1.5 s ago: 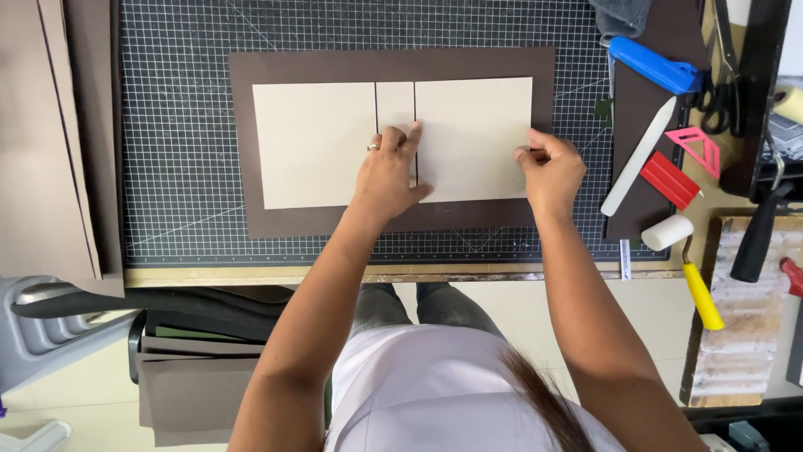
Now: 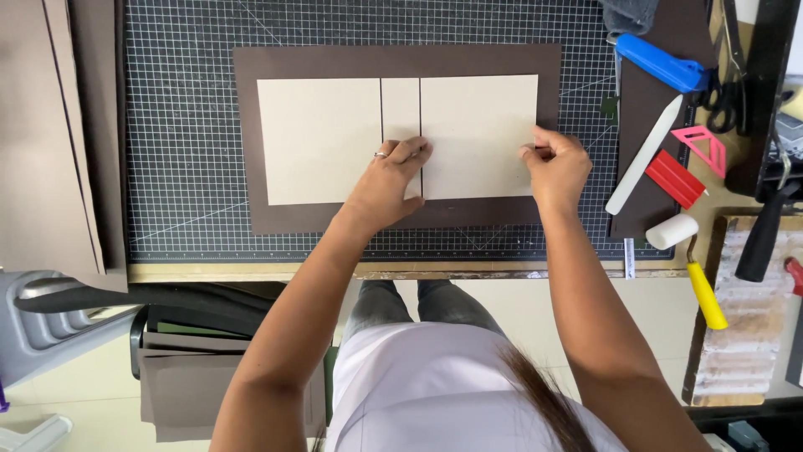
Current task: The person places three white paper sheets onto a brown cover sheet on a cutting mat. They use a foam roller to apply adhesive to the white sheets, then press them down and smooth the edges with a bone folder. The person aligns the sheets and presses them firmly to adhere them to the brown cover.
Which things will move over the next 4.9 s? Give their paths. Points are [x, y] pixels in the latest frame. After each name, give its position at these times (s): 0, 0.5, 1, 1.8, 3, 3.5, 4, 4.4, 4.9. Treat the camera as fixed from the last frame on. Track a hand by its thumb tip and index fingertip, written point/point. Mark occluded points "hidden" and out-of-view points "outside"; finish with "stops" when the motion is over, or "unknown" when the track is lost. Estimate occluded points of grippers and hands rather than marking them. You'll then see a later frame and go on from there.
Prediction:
left hand: [417, 204]/[428, 154] [419, 191]/[426, 153] [423, 201]/[429, 156] [423, 203]/[430, 157] [431, 163]/[436, 115] [399, 199]/[409, 139] [431, 203]/[435, 142] [431, 203]/[434, 150] [428, 200]/[435, 151]
right hand: [527, 152]/[535, 130] [526, 151]/[535, 130] [525, 152]/[534, 131] [526, 151]/[535, 131] [497, 119]/[509, 86] [496, 118]/[510, 86] [495, 117]/[508, 84] [446, 97]/[440, 80] [435, 84]/[431, 78]

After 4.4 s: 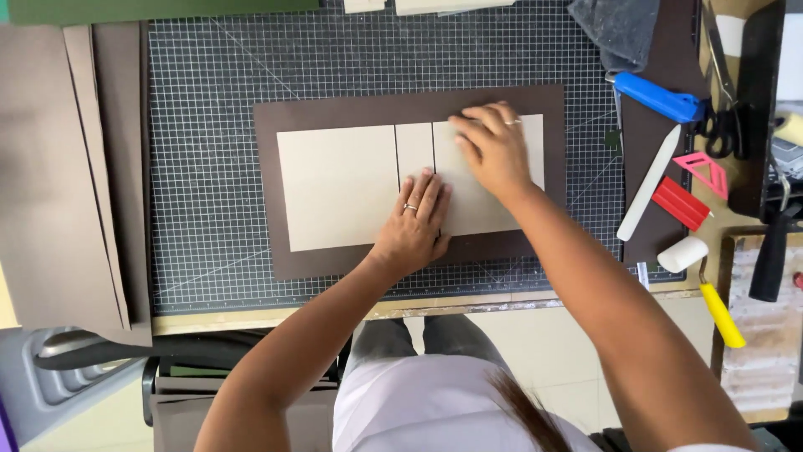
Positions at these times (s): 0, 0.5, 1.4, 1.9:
right hand: [457, 137]/[451, 123] [446, 126]/[442, 121] stops

